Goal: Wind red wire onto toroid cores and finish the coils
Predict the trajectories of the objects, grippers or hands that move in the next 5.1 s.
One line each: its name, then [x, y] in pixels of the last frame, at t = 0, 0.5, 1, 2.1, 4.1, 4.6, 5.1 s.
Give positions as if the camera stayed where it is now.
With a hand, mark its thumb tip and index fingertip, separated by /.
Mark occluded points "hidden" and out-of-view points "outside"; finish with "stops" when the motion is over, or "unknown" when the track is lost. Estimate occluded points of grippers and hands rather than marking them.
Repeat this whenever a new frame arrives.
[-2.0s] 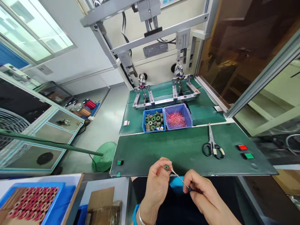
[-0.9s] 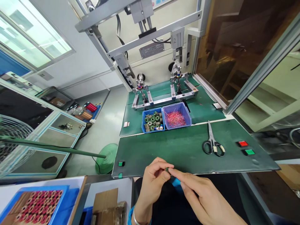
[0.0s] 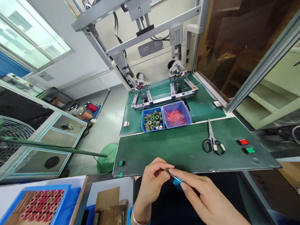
small dark-handled screwdriver: [178, 179] [179, 180] hidden [176, 185] [171, 161] [118, 154] [167, 158]
green toroid core: [167, 170] [168, 170] [169, 171] [172, 172] [172, 160] hidden hidden
left hand: [171, 173]/[174, 168] [170, 172]/[174, 170] [171, 173]/[175, 171] [176, 175]/[175, 168] [180, 160]/[174, 165] [127, 148]/[128, 151] [165, 153]/[172, 158]
right hand: [182, 183]/[167, 172] [183, 184]/[168, 169] [183, 182]/[168, 173] [180, 181]/[178, 178] [197, 168]/[194, 168] unknown

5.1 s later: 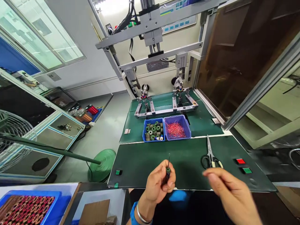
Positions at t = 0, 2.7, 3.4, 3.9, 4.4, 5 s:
left hand: [167, 165]/[172, 171] [278, 173]/[270, 169] outside unknown

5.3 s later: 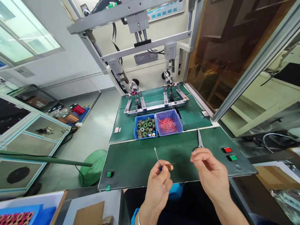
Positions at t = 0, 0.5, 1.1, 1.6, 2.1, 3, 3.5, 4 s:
small dark-handled screwdriver: [159, 164] [159, 166] [157, 173] [151, 161] [154, 139] [156, 142] [163, 164] [162, 169]
copper-wound toroid core: [169, 167] [172, 170] [169, 172] [160, 161] [162, 138] [164, 143] [175, 166] [175, 171]
black-handled scissors: [201, 142] [201, 142] [201, 142] [206, 150] [187, 163] [203, 148] [212, 153] [212, 153]
left hand: [169, 165]/[169, 166] [173, 171]/[169, 168] [173, 175]/[168, 172] [161, 159]/[161, 160] [167, 138]/[163, 137] [163, 140]/[165, 142] [174, 166]/[171, 165] [174, 168]/[172, 167]
right hand: [191, 159]/[190, 164] [177, 167]/[176, 171] [188, 162]/[186, 165] [206, 155]/[208, 151] [188, 169]/[179, 160] [202, 154]/[201, 151] [183, 166]/[176, 166] [186, 170]/[183, 177]

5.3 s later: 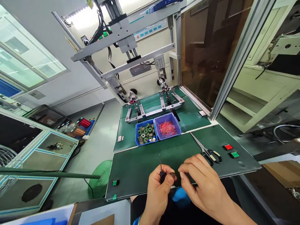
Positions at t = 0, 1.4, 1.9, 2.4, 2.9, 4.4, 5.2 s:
small dark-handled screwdriver: [162, 171] [160, 171] [162, 174] [167, 172] [185, 186] [189, 176] [199, 177]
copper-wound toroid core: [172, 175] [173, 174] [176, 176] [176, 177] [165, 169] [173, 174] [170, 171]
left hand: [173, 174]/[172, 175] [174, 176]/[170, 170] [178, 180]/[174, 173] [174, 175]/[174, 172] [163, 168]/[167, 165] [174, 176]/[170, 168] [171, 170]/[167, 165]
right hand: [183, 170]/[181, 178] [181, 177]/[180, 180] [184, 175]/[184, 184] [174, 177]/[170, 175] [189, 190]/[179, 182] [181, 178]/[178, 179] [185, 174]/[186, 183]

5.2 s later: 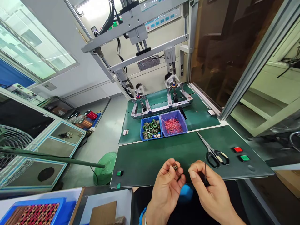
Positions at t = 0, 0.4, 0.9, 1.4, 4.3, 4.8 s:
small dark-handled screwdriver: [205, 176] [184, 179] [177, 171] [174, 170] hidden hidden
right hand: [191, 172]/[191, 180] [181, 177]/[180, 190] [182, 179]/[181, 186] [186, 169]/[184, 176] unknown

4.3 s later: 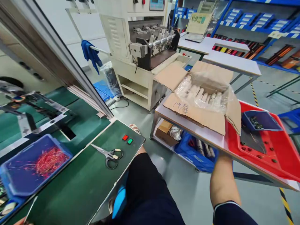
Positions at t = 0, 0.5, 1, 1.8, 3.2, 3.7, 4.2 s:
black-handled scissors: [108, 155] [108, 155] [108, 155] [104, 146] [65, 175] stops

